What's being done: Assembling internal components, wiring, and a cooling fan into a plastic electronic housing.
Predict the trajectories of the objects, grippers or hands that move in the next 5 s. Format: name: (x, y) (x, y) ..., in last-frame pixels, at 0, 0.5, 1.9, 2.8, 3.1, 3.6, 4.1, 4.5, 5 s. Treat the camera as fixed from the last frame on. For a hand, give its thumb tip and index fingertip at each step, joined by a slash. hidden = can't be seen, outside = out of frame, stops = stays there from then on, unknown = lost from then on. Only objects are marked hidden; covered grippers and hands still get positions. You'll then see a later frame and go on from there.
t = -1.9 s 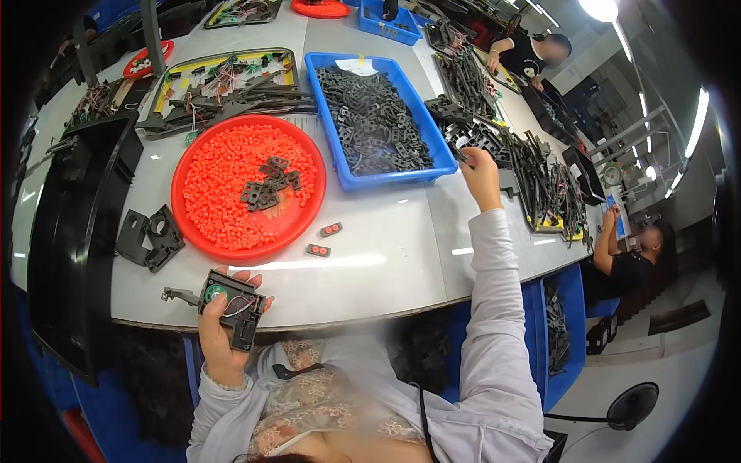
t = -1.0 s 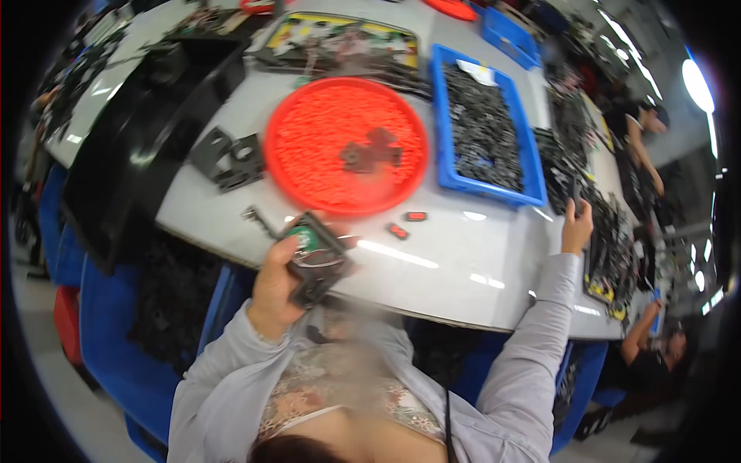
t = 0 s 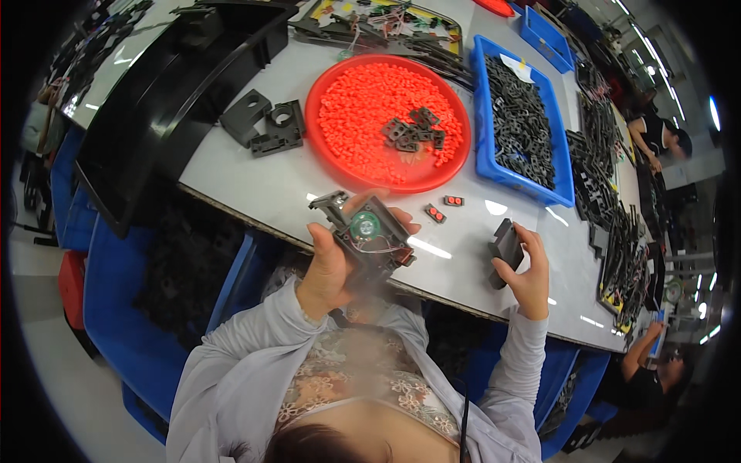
grey housing with long plate and wiring: (373, 240) (351, 230) (334, 231) (324, 226) (323, 224) (331, 230) (321, 224) stops
grey L-shaped housing cover: (505, 250) (382, 250) (352, 232) (343, 226) (342, 224) (349, 232) (340, 224) stops
left hand: (295, 225)/(383, 191) (311, 246)/(366, 189) (276, 217)/(355, 192) (265, 201)/(340, 183) (263, 198)/(338, 182) (280, 200)/(346, 191) (261, 197)/(340, 184) (264, 196)/(343, 184) (270, 187)/(341, 180)
right hand: (498, 265)/(511, 228) (377, 277)/(390, 207) (348, 294)/(394, 206) (339, 292)/(388, 200) (340, 289)/(391, 202) (345, 273)/(385, 204) (347, 289)/(392, 198) (349, 292)/(391, 200) (343, 286)/(385, 199)

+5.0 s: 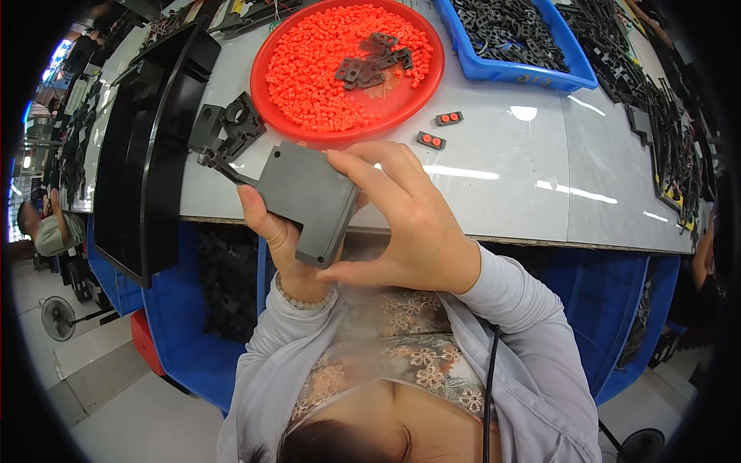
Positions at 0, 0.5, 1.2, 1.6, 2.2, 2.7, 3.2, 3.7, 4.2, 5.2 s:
grey housing with long plate and wiring: (301, 200) (301, 198) (297, 199) (295, 198) (299, 191) (302, 190) (308, 194) (319, 194) (336, 205) (352, 201)
grey L-shaped housing cover: (310, 197) (307, 194) (304, 195) (303, 195) (296, 188) (317, 193) (347, 151) (438, 182) (423, 191) (359, 231)
round green wired component: hidden hidden hidden hidden hidden (302, 177) (294, 179) (304, 177) (345, 186) (353, 178)
left hand: (227, 192)/(301, 150) (219, 199)/(305, 153) (218, 197)/(307, 157) (219, 196)/(302, 153) (235, 198)/(321, 141) (245, 200)/(315, 130) (248, 187)/(307, 139) (249, 188)/(317, 136) (280, 194)/(359, 149) (288, 176)/(358, 147)
right hand: (338, 262)/(337, 153) (338, 269)/(336, 151) (332, 267)/(332, 151) (332, 266)/(331, 152) (353, 251)/(342, 139) (351, 268)/(366, 135) (395, 244)/(397, 111) (469, 228)/(463, 159) (354, 193)/(341, 146) (377, 178)/(332, 160)

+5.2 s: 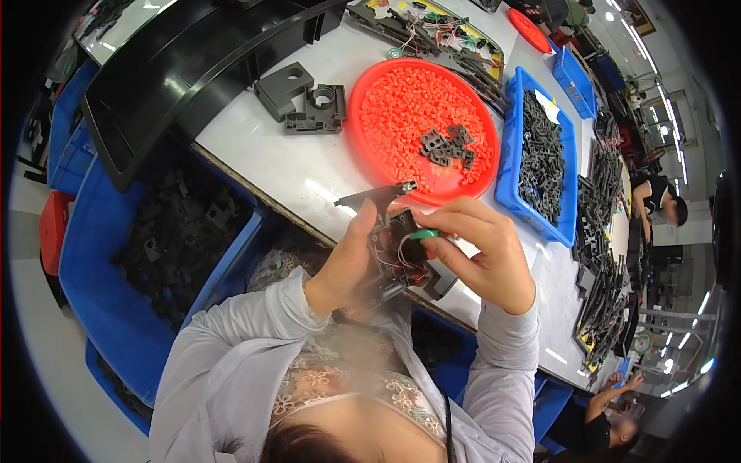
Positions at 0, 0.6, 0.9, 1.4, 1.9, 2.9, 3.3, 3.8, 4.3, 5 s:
grey housing with long plate and wiring: (396, 245) (395, 247) (394, 248) (395, 248) (383, 238) (373, 229) (381, 229) (383, 234) (378, 220) (374, 216)
grey L-shaped housing cover: (440, 279) (440, 279) (440, 279) (440, 279) (440, 279) (405, 249) (407, 246) (396, 236) (395, 223) (391, 220)
round green wired component: (424, 234) (406, 241) (396, 235) (388, 234) (379, 222) (379, 221) hidden hidden hidden hidden
left hand: (363, 194)/(417, 207) (363, 194)/(418, 210) (361, 191)/(418, 212) (366, 195)/(416, 215) (328, 185)/(405, 200) (338, 239)/(403, 198) (357, 254)/(397, 198) (331, 225)/(395, 195) (313, 197)/(386, 190) (312, 185)/(384, 185)
right hand: (436, 243)/(423, 214) (412, 249)/(404, 232) (401, 242)/(399, 226) (406, 244)/(406, 228) (452, 251)/(463, 216) (399, 281)/(424, 212) (398, 275)/(424, 209) (378, 295)/(440, 202) (365, 289)/(429, 204) (362, 284)/(421, 201)

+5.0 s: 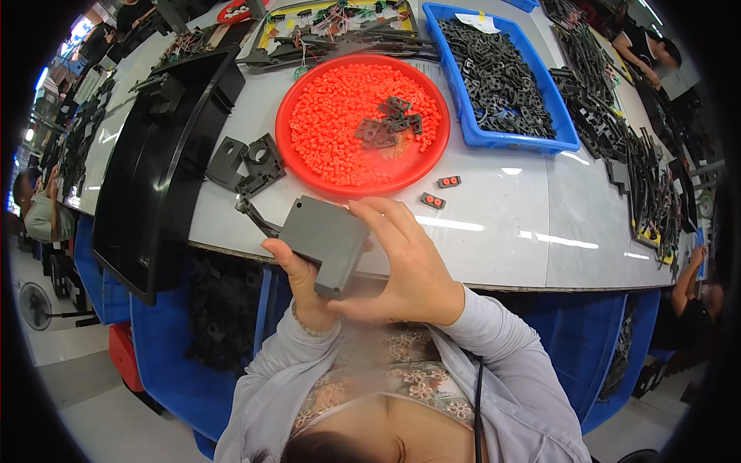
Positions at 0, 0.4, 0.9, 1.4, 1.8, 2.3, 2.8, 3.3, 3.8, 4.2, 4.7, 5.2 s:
grey housing with long plate and wiring: (317, 241) (317, 243) (316, 237) (335, 232) (206, 185) (172, 100) (170, 95) stops
grey L-shaped housing cover: (325, 240) (326, 243) (325, 236) (357, 232) (216, 167) (183, 101) (179, 95) (167, 100) stops
grey open housing with round hole: (262, 164) (262, 164) (262, 164) (262, 164) (262, 164) (262, 164) (262, 164) (260, 162) (278, 187) (278, 185) (281, 198) (286, 197)
long grey plate with wired electronics: hidden hidden hidden hidden hidden hidden hidden hidden (386, 37) (398, 2) outside outside
left hand: (259, 243)/(330, 203) (256, 242)/(330, 212) (276, 241)/(303, 195) (334, 234)/(327, 190) (217, 196)/(197, 157) (186, 108)/(170, 103) (177, 100)/(156, 98) (281, 207)/(263, 176) (296, 220)/(274, 192) (291, 214)/(266, 182) (293, 213)/(256, 184) (286, 206)/(262, 187)
right hand: (342, 301)/(357, 204) (343, 302)/(358, 205) (346, 287)/(352, 203) (379, 236)/(360, 213) (366, 236)/(353, 196) (383, 222)/(375, 200) (376, 226)/(368, 206) (404, 88)/(397, 77) (399, 28)/(387, 22) outside outside outside

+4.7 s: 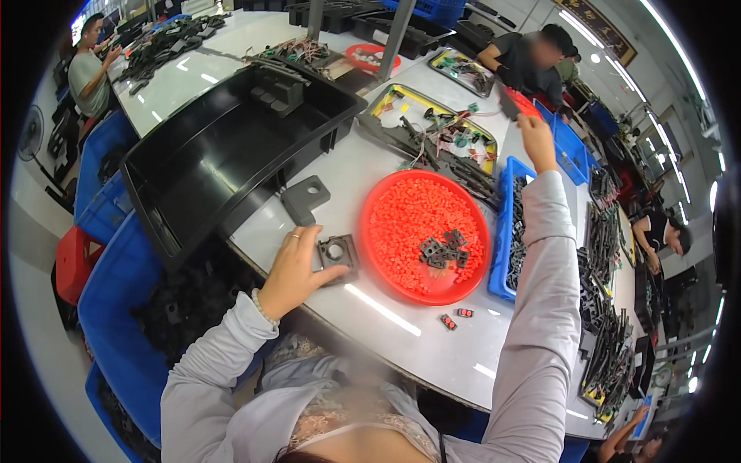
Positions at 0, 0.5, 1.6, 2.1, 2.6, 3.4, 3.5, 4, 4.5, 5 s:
grey open housing with round hole: (337, 258) (338, 258) (357, 270) (377, 287) (386, 311) (398, 334) (400, 332) (377, 332) (386, 337) (376, 330)
long grey plate with wired electronics: (511, 106) (500, 142) (557, 99) (568, 217) (421, 320) (405, 327) (415, 323) (377, 302) (383, 359) (365, 338)
left hand: (341, 275)/(323, 235) (335, 265)/(323, 238) (342, 253)/(353, 258) (366, 285)/(378, 271) (398, 352)/(410, 281) (408, 369)/(423, 321) (411, 364)/(418, 307) (382, 349)/(397, 293) (391, 376)/(415, 311) (375, 368)/(393, 301)
right hand: (517, 116)/(518, 125) (523, 125)/(525, 126) (572, 121)/(565, 124) (582, 243)/(570, 231) (448, 340)/(449, 324) (432, 345)/(431, 328) (449, 339)/(443, 318) (449, 329)/(455, 316) (445, 340)/(444, 326) (405, 367)/(401, 361)

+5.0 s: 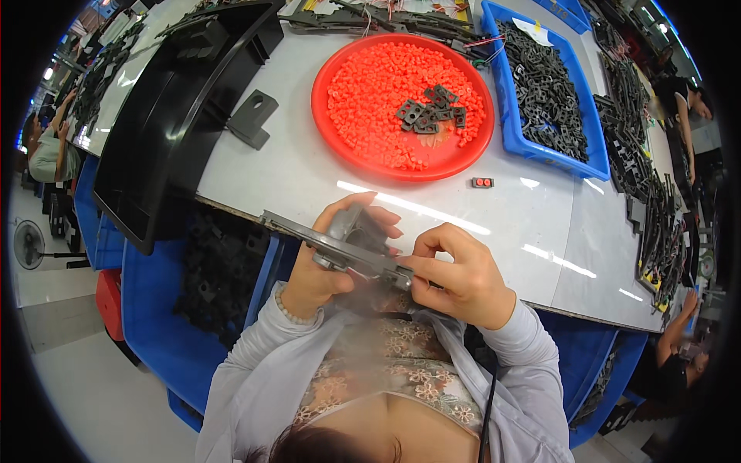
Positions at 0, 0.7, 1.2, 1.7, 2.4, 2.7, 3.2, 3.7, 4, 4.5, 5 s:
grey open housing with round hole: (358, 235) (360, 252) (340, 253) (300, 260) (299, 250) (295, 246) (308, 251) (309, 257) (310, 261) (311, 259) (314, 250)
long grey plate with wired electronics: (338, 250) (357, 277) (306, 251) (260, 272) (249, 260) (250, 255) (280, 274) (275, 285) (266, 289) (271, 286) (274, 278)
small grey insert with two red buttons: hidden hidden (375, 276) (343, 268) (343, 256) (340, 248) hidden hidden hidden hidden hidden
left hand: (351, 289)/(372, 192) (376, 307)/(368, 206) (315, 288)/(345, 202) (287, 317)/(293, 197) (308, 271)/(289, 194) (309, 255)/(288, 192) (310, 261)/(299, 194) (320, 269)/(303, 201) (319, 280)/(302, 202) (320, 276)/(301, 202) (322, 267)/(307, 194)
right hand: (412, 274)/(404, 267) (401, 283)/(383, 263) (384, 290)/(389, 255) (340, 308)/(347, 271) (375, 291)/(376, 259) (382, 294)/(380, 262) (364, 272)/(365, 253) (367, 275)/(371, 256) (365, 274)/(370, 256) (360, 265)/(370, 252) (364, 268)/(367, 240)

